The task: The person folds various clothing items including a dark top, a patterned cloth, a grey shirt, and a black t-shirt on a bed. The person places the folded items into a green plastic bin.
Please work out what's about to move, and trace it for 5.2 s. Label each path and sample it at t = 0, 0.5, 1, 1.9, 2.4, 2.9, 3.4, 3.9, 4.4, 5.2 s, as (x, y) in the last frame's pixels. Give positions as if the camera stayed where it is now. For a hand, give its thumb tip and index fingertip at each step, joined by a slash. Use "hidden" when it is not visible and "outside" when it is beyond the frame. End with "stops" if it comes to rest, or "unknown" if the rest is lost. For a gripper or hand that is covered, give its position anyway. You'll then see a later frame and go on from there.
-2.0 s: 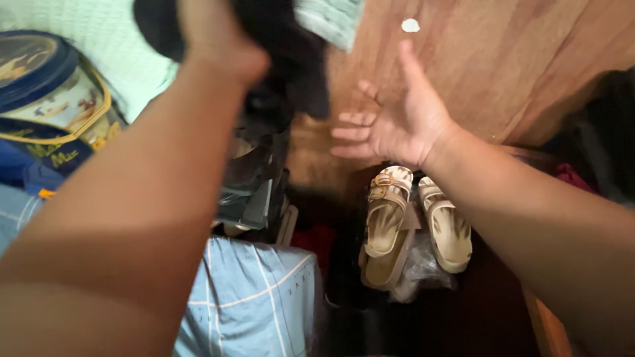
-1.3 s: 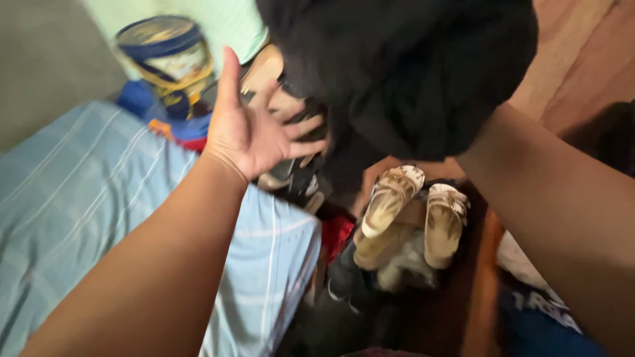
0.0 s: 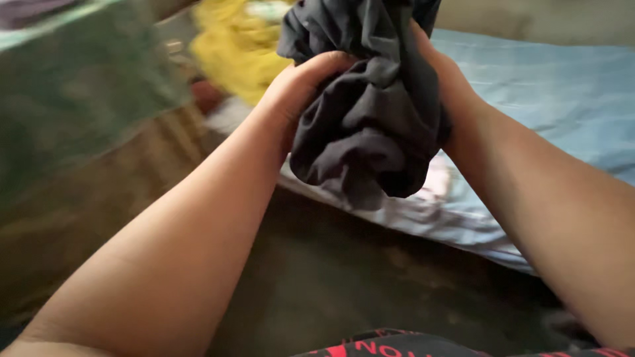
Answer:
black garment: (362, 104) (149, 129) (62, 142) outside outside outside hidden hidden hidden hidden
left hand: (348, 53)/(363, 62) (109, 98)/(144, 93) (26, 91)/(54, 80) outside (17, 308)/outside outside outside outside outside (396, 102)/(381, 77)
right hand: (404, 10)/(360, 33) (179, 29)/(153, 56) (238, 127)/(224, 144) (119, 202)/(122, 214) (150, 204)/(148, 212) (11, 224)/(17, 230) outside outside (30, 173)/(84, 134) (462, 115)/(492, 92)

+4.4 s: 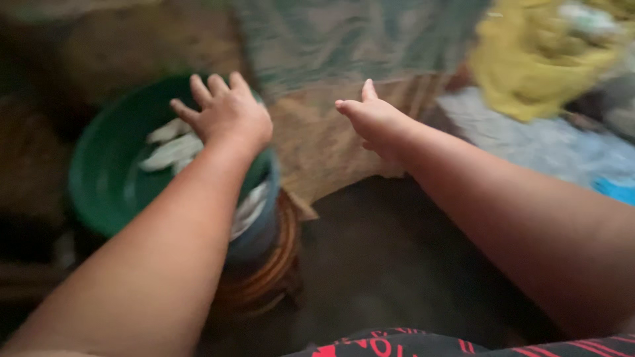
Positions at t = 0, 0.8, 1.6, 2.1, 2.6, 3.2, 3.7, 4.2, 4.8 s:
cream and red folded underwear stack: hidden outside (614, 244) (606, 259) outside outside hidden hidden hidden
left hand: (255, 107)/(231, 72) outside outside/(587, 216) (624, 260)/(603, 233) outside outside unknown
right hand: (338, 103)/(374, 83) outside outside outside outside outside unknown

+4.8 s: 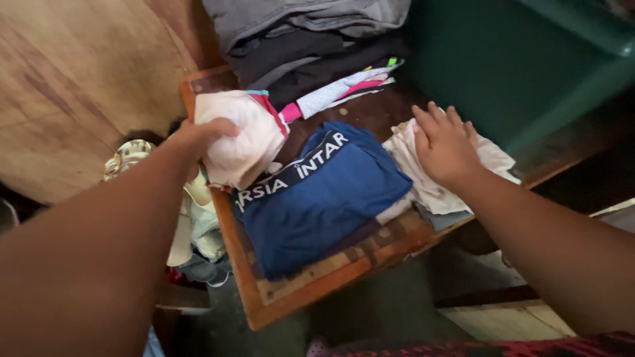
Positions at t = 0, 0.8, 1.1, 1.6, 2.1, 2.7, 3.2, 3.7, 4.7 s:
cream and red folded underwear stack: (241, 134) (326, 54) (413, 54) (402, 91) (406, 93) (406, 78) stops
white folded underwear stack: hidden (321, 110) (428, 108) (399, 129) hidden hidden hidden hidden hidden
left hand: (237, 132)/(239, 127) (324, 48)/(323, 16) (408, 48)/(418, 45) (396, 92)/(373, 73) (419, 87)/(415, 55) (372, 76)/(362, 16) outside unknown
right hand: (416, 129)/(415, 105) (413, 136)/(421, 109) (411, 149)/(415, 138) (409, 151)/(430, 119) (415, 162)/(433, 122) (383, 171)/(393, 95) outside unknown

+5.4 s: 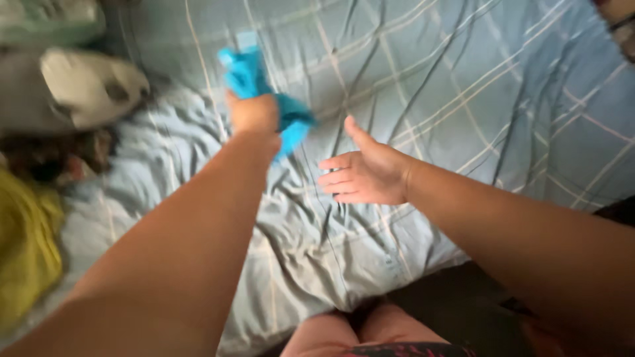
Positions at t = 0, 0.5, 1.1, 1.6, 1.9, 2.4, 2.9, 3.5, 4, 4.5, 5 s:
turquoise Puma boxer briefs: (263, 99) outside outside outside outside outside outside outside stops
left hand: (266, 101)/(240, 83) outside outside outside outside outside outside unknown
right hand: (351, 119)/(323, 169) outside outside outside outside outside outside outside unknown

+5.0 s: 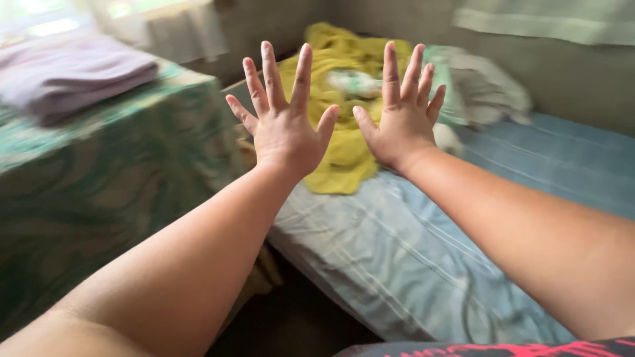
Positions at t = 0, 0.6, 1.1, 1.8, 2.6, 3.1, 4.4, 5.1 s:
folded lilac cloth: (71, 74) (88, 68) (85, 69) (71, 34) (233, 31) hidden hidden hidden
left hand: (335, 112)/(305, 49) (48, 73)/outside (25, 38)/(59, 56) (48, 5)/(84, 18) (248, 6)/(280, 15) unknown
right hand: (353, 113)/(391, 47) (161, 58)/(171, 24) (119, 42)/(120, 65) (119, 15)/(123, 32) outside/(319, 16) unknown

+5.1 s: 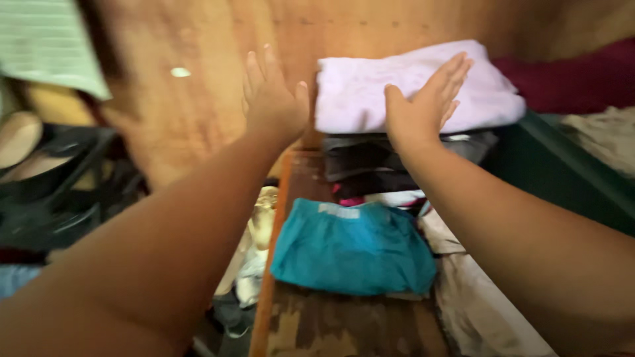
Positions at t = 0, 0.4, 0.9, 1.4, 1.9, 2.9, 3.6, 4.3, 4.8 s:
left hand: (303, 85)/(264, 43) (130, 109)/(22, 47) unknown
right hand: (388, 88)/(464, 54) (236, 70)/(307, 27) outside unknown

